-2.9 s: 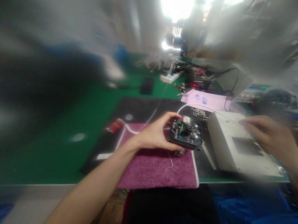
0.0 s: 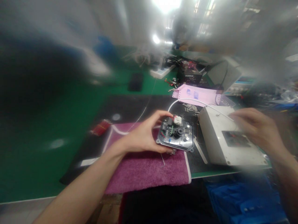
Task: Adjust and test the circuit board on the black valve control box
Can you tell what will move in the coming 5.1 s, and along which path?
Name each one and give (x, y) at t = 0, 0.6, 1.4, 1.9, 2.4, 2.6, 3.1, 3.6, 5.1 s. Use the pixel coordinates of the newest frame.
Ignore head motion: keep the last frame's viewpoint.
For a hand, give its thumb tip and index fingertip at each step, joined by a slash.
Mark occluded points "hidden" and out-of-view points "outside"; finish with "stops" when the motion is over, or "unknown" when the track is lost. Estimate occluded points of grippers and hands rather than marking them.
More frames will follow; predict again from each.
black valve control box with exposed circuit board: (176, 134) (177, 136) (173, 138) (171, 136) (174, 132) (175, 130) (175, 132) (176, 132) (179, 142)
right hand: (236, 119)/(234, 117) (234, 118)/(232, 117) (233, 116)/(230, 115) (232, 114)/(231, 114) (232, 115)/(231, 114) (233, 117)/(231, 114) (233, 119)/(233, 115) stops

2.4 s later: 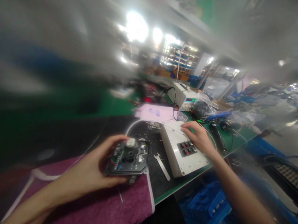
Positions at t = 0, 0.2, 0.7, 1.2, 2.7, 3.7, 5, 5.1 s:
black valve control box with exposed circuit board: (132, 157) (133, 155) (133, 157) (133, 158) (135, 169) (133, 160) (128, 148) (129, 147)

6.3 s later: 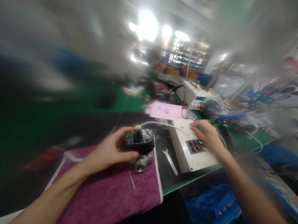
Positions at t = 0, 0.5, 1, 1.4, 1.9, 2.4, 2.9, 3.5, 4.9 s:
black valve control box with exposed circuit board: (140, 142) (142, 143) (143, 145) (144, 148) (144, 147) (145, 146) (147, 143) (147, 147) (149, 151)
left hand: (137, 153)/(137, 130) (140, 158)/(139, 132) (141, 164)/(140, 133) (140, 170)/(141, 135) (142, 171)/(141, 135) (144, 168)/(141, 135) (151, 159)/(140, 134) (150, 169)/(140, 136) (146, 168)/(141, 138)
right hand: (193, 128)/(193, 127) (195, 130)/(195, 127) (195, 130)/(195, 126) (196, 130)/(196, 126) (196, 130)/(196, 126) (196, 130)/(196, 126) (196, 130)/(196, 126) (186, 162)/(182, 154) (151, 163)/(150, 161)

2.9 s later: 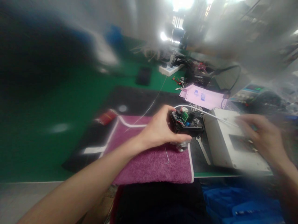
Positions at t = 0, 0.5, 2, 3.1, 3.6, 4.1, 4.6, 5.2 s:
black valve control box with exposed circuit board: (186, 124) (187, 127) (188, 132) (188, 131) (188, 131) (189, 133) (189, 134) (189, 135)
left hand: (190, 140)/(178, 113) (190, 149)/(179, 116) (183, 147)/(182, 118) (186, 149)/(182, 117) (186, 151)/(184, 118) stops
right hand: (240, 124)/(239, 120) (245, 156)/(249, 146) (195, 144)/(194, 142) (200, 156)/(203, 139) (199, 158)/(204, 140) (211, 161)/(214, 151) (210, 162)/(212, 161) (208, 165)/(207, 169)

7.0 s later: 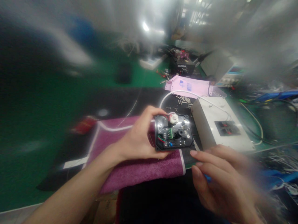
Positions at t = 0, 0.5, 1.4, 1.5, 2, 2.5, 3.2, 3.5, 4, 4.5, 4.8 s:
black valve control box with exposed circuit board: (173, 131) (173, 131) (173, 131) (173, 131) (174, 132) (170, 131) (170, 124) (170, 123) (172, 124) stops
left hand: (169, 151)/(168, 115) (169, 150)/(168, 115) (168, 150)/(168, 115) (168, 150)/(167, 115) (168, 150)/(168, 115) (169, 144)/(166, 115) (169, 143)/(163, 111) (169, 143)/(164, 111) (172, 146)/(165, 111) stops
right hand: (199, 163)/(198, 168) (195, 164)/(195, 168) (190, 161)/(190, 164) (190, 162)/(190, 164) (188, 161)/(187, 162) (196, 161)/(194, 165) (205, 181)/(199, 193) (210, 179)/(204, 191) (201, 179)/(195, 189) (192, 180)/(185, 185) (188, 182)/(181, 185)

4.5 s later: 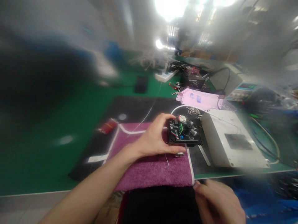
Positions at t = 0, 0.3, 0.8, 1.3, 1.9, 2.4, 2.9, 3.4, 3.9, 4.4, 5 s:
black valve control box with exposed circuit board: (184, 132) (185, 132) (178, 130) (175, 129) (174, 128) (178, 130) (190, 143) stops
left hand: (184, 153)/(178, 120) (184, 152)/(178, 119) (179, 145)/(174, 118) (177, 139)/(172, 114) (172, 143)/(172, 116) (175, 146)/(174, 118) (190, 163)/(184, 127) (191, 164)/(183, 128) stops
right hand: (203, 189)/(196, 192) (198, 191)/(191, 192) (188, 201)/(184, 200) (188, 214)/(184, 208) (185, 216)/(183, 212) (191, 213)/(184, 216) (186, 209)/(176, 207) (181, 206)/(173, 206) stops

